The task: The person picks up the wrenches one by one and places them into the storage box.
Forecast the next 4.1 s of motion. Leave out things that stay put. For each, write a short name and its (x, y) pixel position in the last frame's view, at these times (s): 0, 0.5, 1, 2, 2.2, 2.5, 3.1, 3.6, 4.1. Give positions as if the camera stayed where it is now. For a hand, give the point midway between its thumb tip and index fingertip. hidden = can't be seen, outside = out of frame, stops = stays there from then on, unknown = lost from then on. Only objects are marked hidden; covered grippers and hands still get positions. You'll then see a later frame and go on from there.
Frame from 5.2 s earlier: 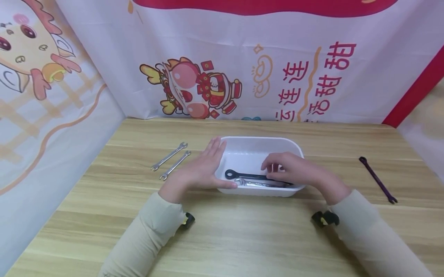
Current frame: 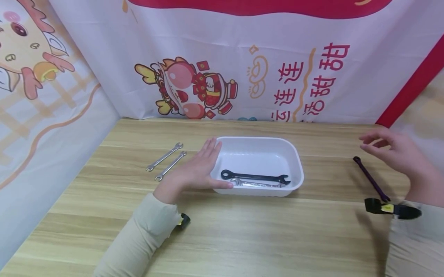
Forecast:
purple combination wrench: (371, 178) (371, 178) (371, 178) (364, 178) (364, 178) (361, 179) (360, 179) (359, 177) (358, 173)
right hand: (354, 143) (356, 153) (354, 160) (347, 167) (347, 168) (350, 174) (346, 177) (342, 175) (342, 172)

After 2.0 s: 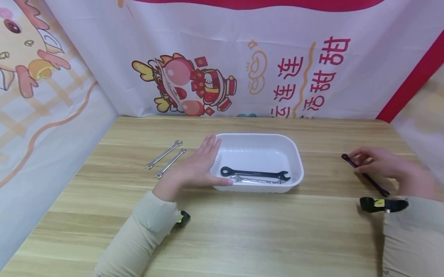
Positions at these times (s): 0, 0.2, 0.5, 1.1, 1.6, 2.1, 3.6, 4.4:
purple combination wrench: (365, 174) (364, 175) (362, 175) (360, 175) (359, 173) (359, 170) (366, 155) (371, 149)
right hand: (347, 164) (347, 165) (350, 170) (346, 174) (342, 172) (342, 168) (349, 153) (355, 149)

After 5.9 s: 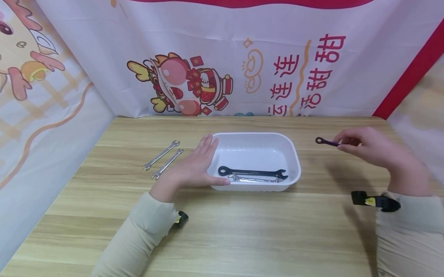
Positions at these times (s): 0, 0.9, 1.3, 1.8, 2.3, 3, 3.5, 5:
purple combination wrench: (346, 148) (325, 149) (320, 149) (312, 152) (300, 156) (286, 160) (276, 159) (259, 161)
right hand: (330, 148) (309, 151) (304, 151) (297, 153) (288, 157) (274, 162) (264, 161) (247, 163)

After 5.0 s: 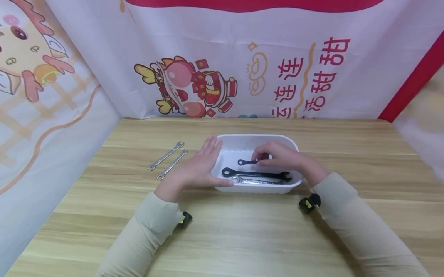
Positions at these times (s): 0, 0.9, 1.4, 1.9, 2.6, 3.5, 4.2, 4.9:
right hand: (250, 164) (252, 169) (253, 170) (253, 169) (265, 156) (280, 155) (283, 162) unknown

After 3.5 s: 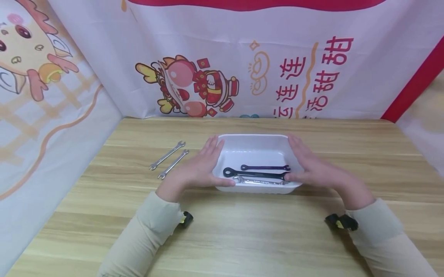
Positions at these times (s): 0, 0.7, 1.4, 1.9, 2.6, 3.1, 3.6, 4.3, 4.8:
left hand: (226, 160) (226, 160) (215, 151) (190, 165) (178, 184) (172, 185) stops

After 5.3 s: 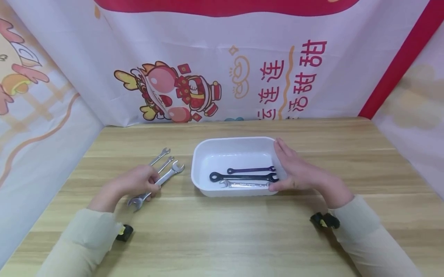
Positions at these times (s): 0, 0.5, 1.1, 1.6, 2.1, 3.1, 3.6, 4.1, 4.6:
large silver open-ended wrench: (157, 185) (155, 185) (150, 177) (145, 171) (152, 165) (180, 152) (201, 149) (224, 145) (233, 156)
left hand: (156, 191) (153, 190) (148, 181) (143, 176) (150, 171) (176, 159) (198, 154) (218, 153) (227, 162)

